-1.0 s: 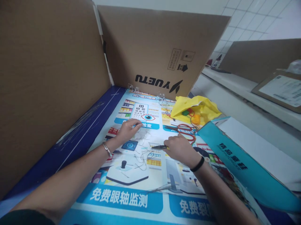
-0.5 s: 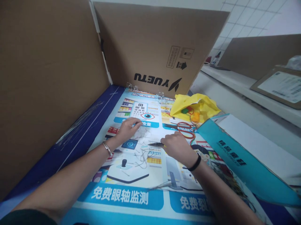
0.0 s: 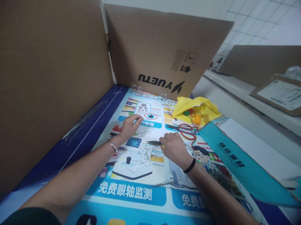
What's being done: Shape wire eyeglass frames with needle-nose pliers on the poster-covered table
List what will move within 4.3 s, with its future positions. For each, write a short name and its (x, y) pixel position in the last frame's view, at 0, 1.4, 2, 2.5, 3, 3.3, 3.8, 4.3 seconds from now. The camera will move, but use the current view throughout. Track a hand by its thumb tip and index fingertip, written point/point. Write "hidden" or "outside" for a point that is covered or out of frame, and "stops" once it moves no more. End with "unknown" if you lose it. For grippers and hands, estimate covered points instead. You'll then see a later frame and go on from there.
needle-nose pliers: (158, 143) (165, 134) stops
thin wire eyeglass frame: (142, 126) (153, 130) (152, 130) (154, 129) (153, 131) (152, 130) (149, 132) (149, 132)
left hand: (142, 119)/(143, 121) (150, 126)/(149, 130) (150, 127)/(148, 132) (151, 128)/(152, 131) (151, 128)/(153, 129) (150, 130)/(152, 131) (144, 134)/(149, 132) (145, 135)/(148, 132)
right hand: (163, 144)/(163, 144) (165, 136)/(166, 135) (164, 135)/(164, 133) (166, 133)/(167, 133) stops

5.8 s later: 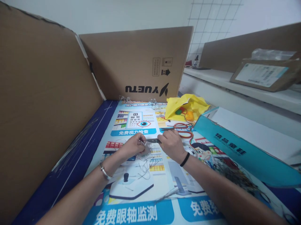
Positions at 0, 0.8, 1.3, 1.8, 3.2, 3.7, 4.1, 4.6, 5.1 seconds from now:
thin wire eyeglass frame: (144, 143) (146, 142) (149, 143) (149, 144) (149, 150) (150, 148) (146, 142) stops
left hand: (143, 148)/(145, 142) (145, 145)/(145, 138) (148, 142)/(146, 139) (149, 143)/(148, 143) (151, 147)/(148, 150) (147, 149)/(148, 150) (141, 142)/(142, 143) stops
right hand: (160, 139)/(160, 140) (153, 145)/(157, 150) (155, 142)/(156, 146) (154, 141)/(156, 145) (153, 146)/(155, 150) (155, 145)/(155, 148) (155, 141)/(159, 145) (156, 146)/(162, 146) (156, 144)/(163, 144)

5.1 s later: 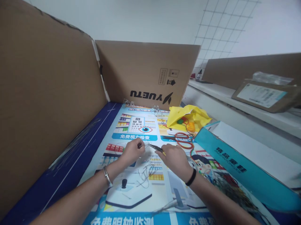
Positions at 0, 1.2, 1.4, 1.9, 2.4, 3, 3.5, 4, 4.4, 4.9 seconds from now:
needle-nose pliers: (159, 149) (160, 147) (160, 145) (166, 143) (163, 149) (159, 150) (167, 141) (159, 148) (159, 150) (159, 151)
thin wire eyeglass frame: (146, 149) (150, 152) (151, 153) (150, 162) (151, 151) (145, 149) (142, 141) (147, 150) (148, 153) (149, 152)
left hand: (142, 147)/(143, 149) (148, 153)/(145, 153) (150, 154)/(146, 155) (154, 156)/(148, 158) (150, 147)/(147, 150) (149, 145)/(145, 147) (145, 146)/(143, 147) (143, 151)/(144, 151) (144, 154)/(145, 154) (147, 156)/(146, 153)
right hand: (157, 151)/(164, 153) (161, 146)/(164, 142) (161, 146)/(164, 142) (163, 145)/(169, 144) (161, 151)/(167, 151) (156, 152)/(159, 156) (163, 142)/(164, 146) (161, 148)/(161, 146) (164, 146)/(163, 147) (164, 146)/(163, 147)

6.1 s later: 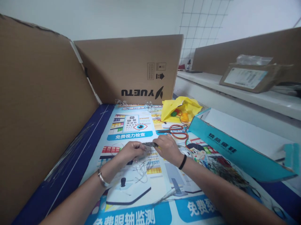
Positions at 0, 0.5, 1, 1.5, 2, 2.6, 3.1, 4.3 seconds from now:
thin wire eyeglass frame: (147, 149) (144, 147) (142, 146) (144, 147) stops
left hand: (145, 152)/(145, 151) (141, 147)/(142, 147) (140, 144)/(139, 146) (141, 148)/(142, 149) (141, 149)/(142, 150) (140, 151)/(141, 152) stops
right hand: (154, 144)/(154, 144) (156, 141)/(155, 136) (159, 140)/(156, 135) (158, 141)/(154, 137) (158, 141)/(155, 138) (158, 141)/(155, 140) (158, 143)/(157, 143) (158, 143)/(158, 144)

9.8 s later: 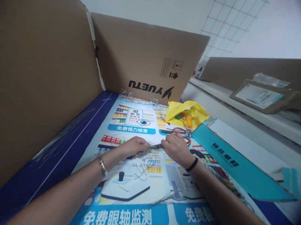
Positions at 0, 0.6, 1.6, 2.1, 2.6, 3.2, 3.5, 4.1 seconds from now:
right hand: (164, 143)/(165, 145) (163, 144)/(164, 146) (161, 149)/(163, 149) (164, 146)/(165, 147) (163, 144)/(164, 146) (161, 150)/(163, 150) (159, 151)/(163, 152) (159, 152)/(163, 154)

